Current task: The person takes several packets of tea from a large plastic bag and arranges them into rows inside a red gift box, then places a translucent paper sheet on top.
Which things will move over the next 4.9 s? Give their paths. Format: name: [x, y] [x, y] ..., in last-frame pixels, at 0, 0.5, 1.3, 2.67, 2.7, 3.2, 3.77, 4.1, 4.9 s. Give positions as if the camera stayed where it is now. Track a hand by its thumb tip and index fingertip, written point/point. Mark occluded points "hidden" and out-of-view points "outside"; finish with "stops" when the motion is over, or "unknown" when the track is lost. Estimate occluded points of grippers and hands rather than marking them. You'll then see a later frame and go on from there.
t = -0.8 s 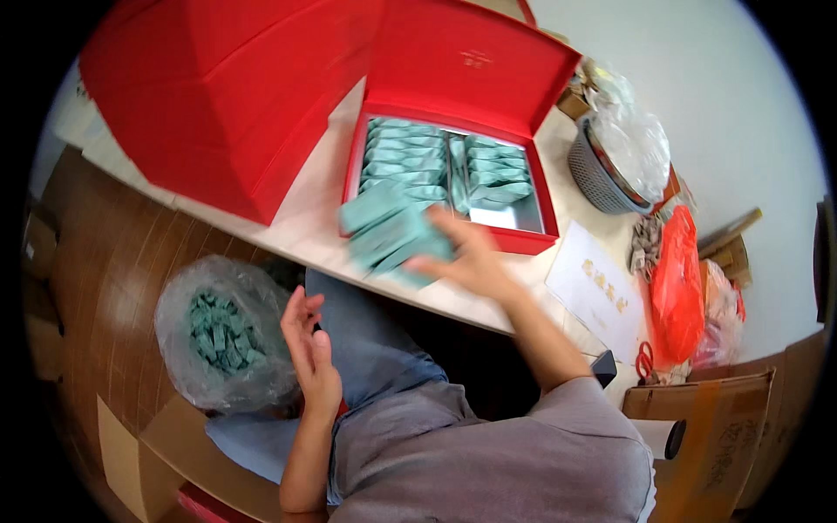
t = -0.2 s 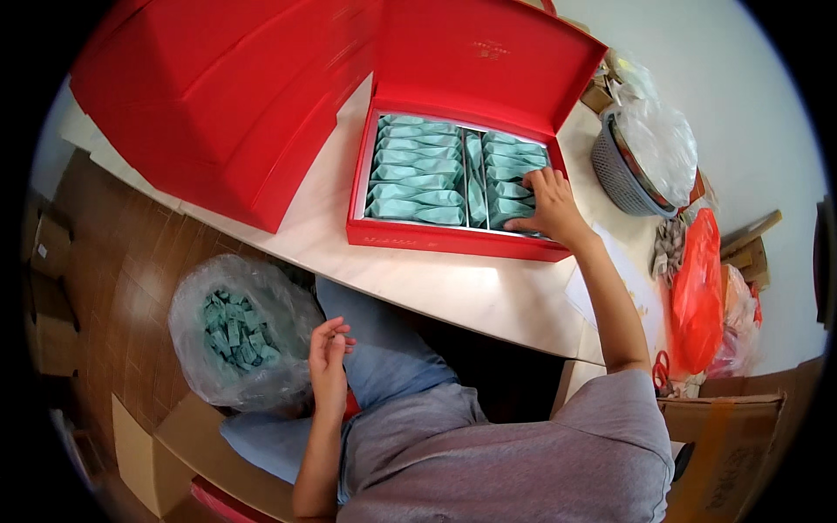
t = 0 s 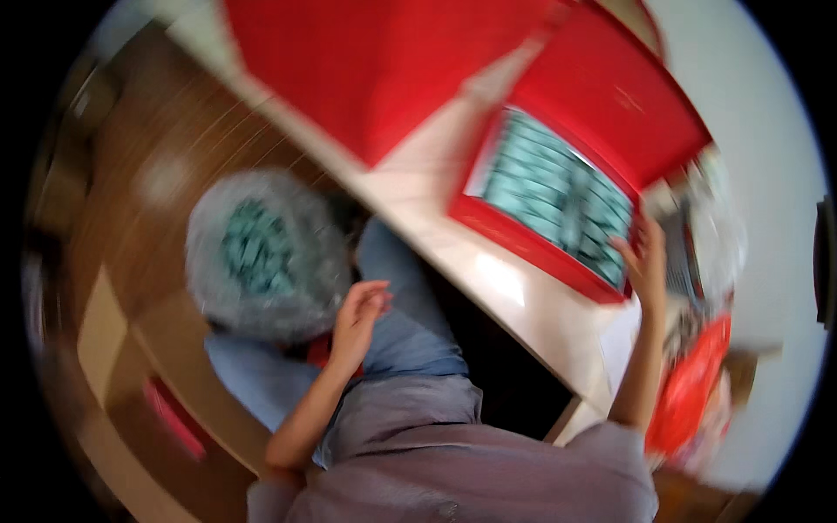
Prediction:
second bunch of teal tea packets: hidden hidden hidden [392, 323] [410, 327] [570, 331] [650, 274] [619, 269] [638, 284]
left hand: [378, 296]/[384, 286] [255, 295]/[260, 287] [232, 282]/[240, 276] [420, 335]/[392, 267] [435, 339]/[406, 264] [556, 329]/[534, 257] [589, 251]/[620, 225] [575, 231]/[608, 223] [599, 242]/[606, 226]
right hand: [615, 239]/[634, 224] [285, 254]/[289, 251] [277, 244]/[287, 243] [418, 314]/[427, 259] [429, 315]/[439, 256] [564, 325]/[578, 283] [650, 281]/[652, 267] [616, 278]/[623, 259] [640, 275]/[640, 270]

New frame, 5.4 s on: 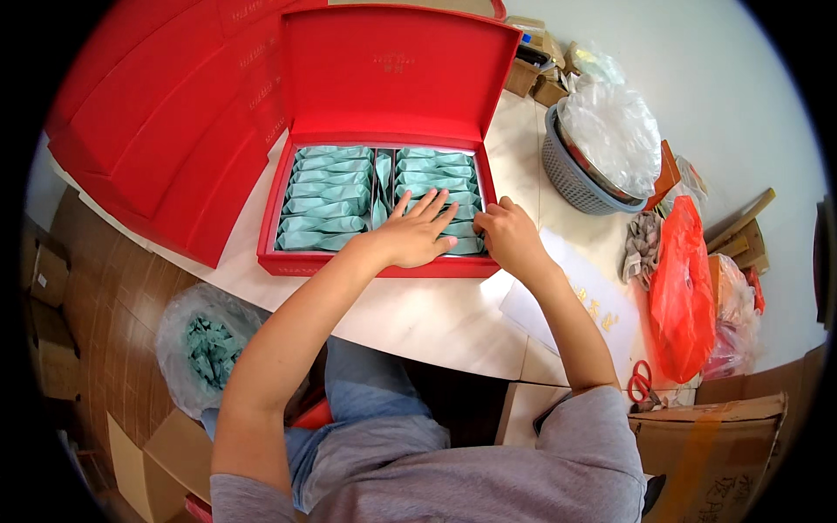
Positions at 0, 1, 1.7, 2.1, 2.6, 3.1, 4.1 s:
translucent paper sheet with gold lettering: [581, 305] [581, 305] [571, 297] [578, 220] [449, 178] [375, 189] [380, 199]
left hand: [453, 238]/[452, 206] [315, 200]/[316, 182] [315, 201]/[315, 182] [321, 202]/[321, 181] [359, 156]/[366, 140] [272, 177]/[272, 178] [277, 200]/[270, 181]
right hand: [491, 233]/[484, 230] [577, 251]/[585, 253] [594, 260]/[598, 253] [641, 198]/[644, 195] [472, 61]/[472, 65] [487, 137]/[495, 144] [533, 88]/[511, 85]

